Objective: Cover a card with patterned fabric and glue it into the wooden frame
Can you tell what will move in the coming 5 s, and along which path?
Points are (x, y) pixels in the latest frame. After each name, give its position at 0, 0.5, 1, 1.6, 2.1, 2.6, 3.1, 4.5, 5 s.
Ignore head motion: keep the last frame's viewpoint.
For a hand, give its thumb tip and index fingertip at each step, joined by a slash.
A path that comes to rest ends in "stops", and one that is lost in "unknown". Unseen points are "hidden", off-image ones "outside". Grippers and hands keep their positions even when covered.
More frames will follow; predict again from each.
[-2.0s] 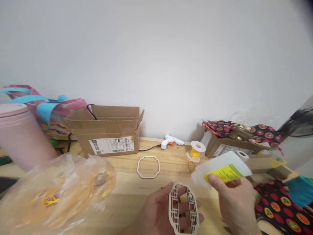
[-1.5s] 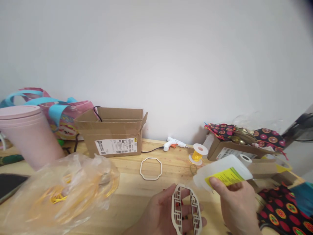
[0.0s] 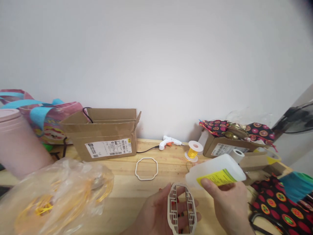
wooden lattice frame: (182, 210) (182, 210) (181, 207) (179, 204) (182, 205) stops
glue bottle with yellow label: (215, 173) (215, 176) (217, 172) (219, 172) (219, 174) (222, 172) (216, 173) (214, 173) (212, 173)
left hand: (171, 184)/(186, 190) (171, 184)/(187, 190) (170, 180)/(187, 184) (166, 178)/(185, 183) (167, 180)/(186, 186) (167, 176)/(192, 183) stops
right hand: (199, 178)/(205, 175) (197, 179)/(198, 167) (201, 174)/(206, 171) (202, 174)/(208, 169) (201, 177)/(208, 173) (203, 173)/(209, 173) (199, 175)/(205, 173) (197, 177)/(201, 177) (193, 179)/(198, 176)

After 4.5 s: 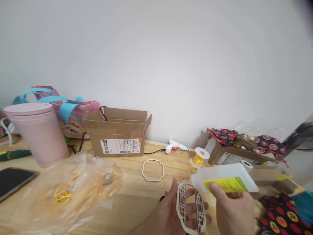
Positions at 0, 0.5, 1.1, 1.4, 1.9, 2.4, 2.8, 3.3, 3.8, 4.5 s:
wooden lattice frame: (191, 208) (191, 207) (174, 185) (183, 191) (189, 199) (190, 200) (188, 196) (187, 196) (189, 200) (189, 200)
glue bottle with yellow label: (224, 180) (222, 179) (241, 178) (240, 178) (239, 179) (242, 180) (248, 178) (242, 177) (240, 180) (239, 179)
left hand: (174, 177)/(199, 189) (175, 178)/(199, 188) (159, 165)/(182, 170) (167, 169)/(191, 175) (173, 175)/(196, 180) (174, 176)/(195, 179) (171, 172)/(196, 178) (167, 171)/(197, 178) (172, 173)/(194, 182) (172, 173)/(195, 180)
right hand: (207, 182)/(210, 182) (203, 183)/(207, 182) (221, 174)/(225, 166) (222, 175)/(223, 166) (222, 179)/(223, 169) (224, 182)/(227, 166) (230, 179)/(235, 167) (227, 177)/(229, 168) (222, 182)/(227, 173) (221, 180)/(225, 169)

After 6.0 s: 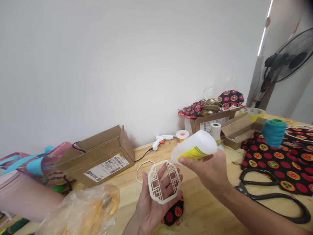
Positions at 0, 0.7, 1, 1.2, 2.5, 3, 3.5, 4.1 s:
wooden lattice frame: (164, 182) (165, 183) (163, 182) (161, 181) (158, 179) (156, 178) (160, 179) (168, 185)
glue bottle with yellow label: (194, 148) (194, 147) (193, 149) (194, 148) (191, 150) (189, 154) (191, 151) (185, 157)
left hand: (146, 170)/(168, 165) (147, 170)/(168, 164) (144, 170)/(166, 164) (145, 171)/(165, 163) (141, 168)/(162, 161) (139, 168)/(160, 161) (142, 169)/(162, 161) (149, 171)/(169, 167)
right hand: (178, 158)/(182, 149) (180, 158)/(183, 148) (179, 159)/(183, 148) (179, 158)/(183, 149) (175, 164)/(178, 150) (175, 168)/(177, 154) (177, 165)/(181, 149) (168, 168)/(172, 157)

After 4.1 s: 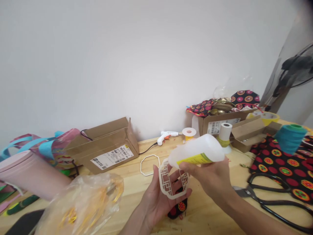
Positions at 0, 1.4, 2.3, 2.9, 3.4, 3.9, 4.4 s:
wooden lattice frame: (174, 179) (175, 178) (174, 178) (173, 178) (171, 177) (170, 176) (169, 174)
glue bottle with yellow label: (197, 152) (191, 153) (190, 159) (188, 159) (187, 164) (187, 167) (188, 169)
left hand: (155, 163)/(175, 162) (156, 163)/(180, 162) (157, 163)/(181, 165) (157, 162)/(181, 164) (157, 161)/(182, 162) (157, 161)/(183, 161) (156, 160)/(179, 160)
right hand: (178, 162)/(183, 151) (175, 167)/(180, 157) (175, 175)/(180, 163) (175, 177)/(179, 162) (174, 187)/(180, 170) (175, 191)/(179, 174) (176, 194)/(175, 170)

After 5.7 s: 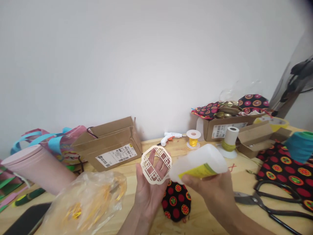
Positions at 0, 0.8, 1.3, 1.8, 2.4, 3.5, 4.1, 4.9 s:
glue bottle with yellow label: (198, 164) (209, 167) (204, 171) (209, 159) (212, 156) (214, 153) (214, 153) hidden
left hand: (138, 161)/(154, 147) (132, 164)/(154, 145) (132, 164)/(153, 146) (129, 165)/(155, 146) (134, 163)/(158, 148) (138, 162)/(160, 147) (138, 162)/(160, 148) (140, 160)/(157, 152)
right hand: (181, 175)/(183, 164) (181, 182)/(188, 172) (179, 186)/(184, 171) (185, 174)/(191, 161) (189, 170)/(195, 155) (192, 165)/(195, 145) (192, 165)/(194, 143) unknown

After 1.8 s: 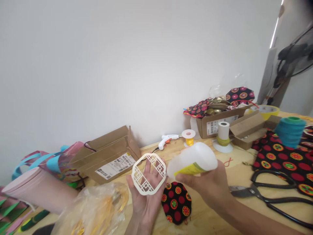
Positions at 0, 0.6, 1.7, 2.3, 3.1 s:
glue bottle with yellow label: (192, 161) (195, 158) (197, 155) (197, 154) hidden
left hand: (125, 175)/(150, 152) (130, 173)/(153, 154) (134, 171)/(155, 153) (134, 171)/(155, 154) (135, 168)/(152, 158)
right hand: (176, 178)/(180, 164) (179, 173)/(183, 158) (182, 168)/(183, 148) (181, 168)/(183, 146) unknown

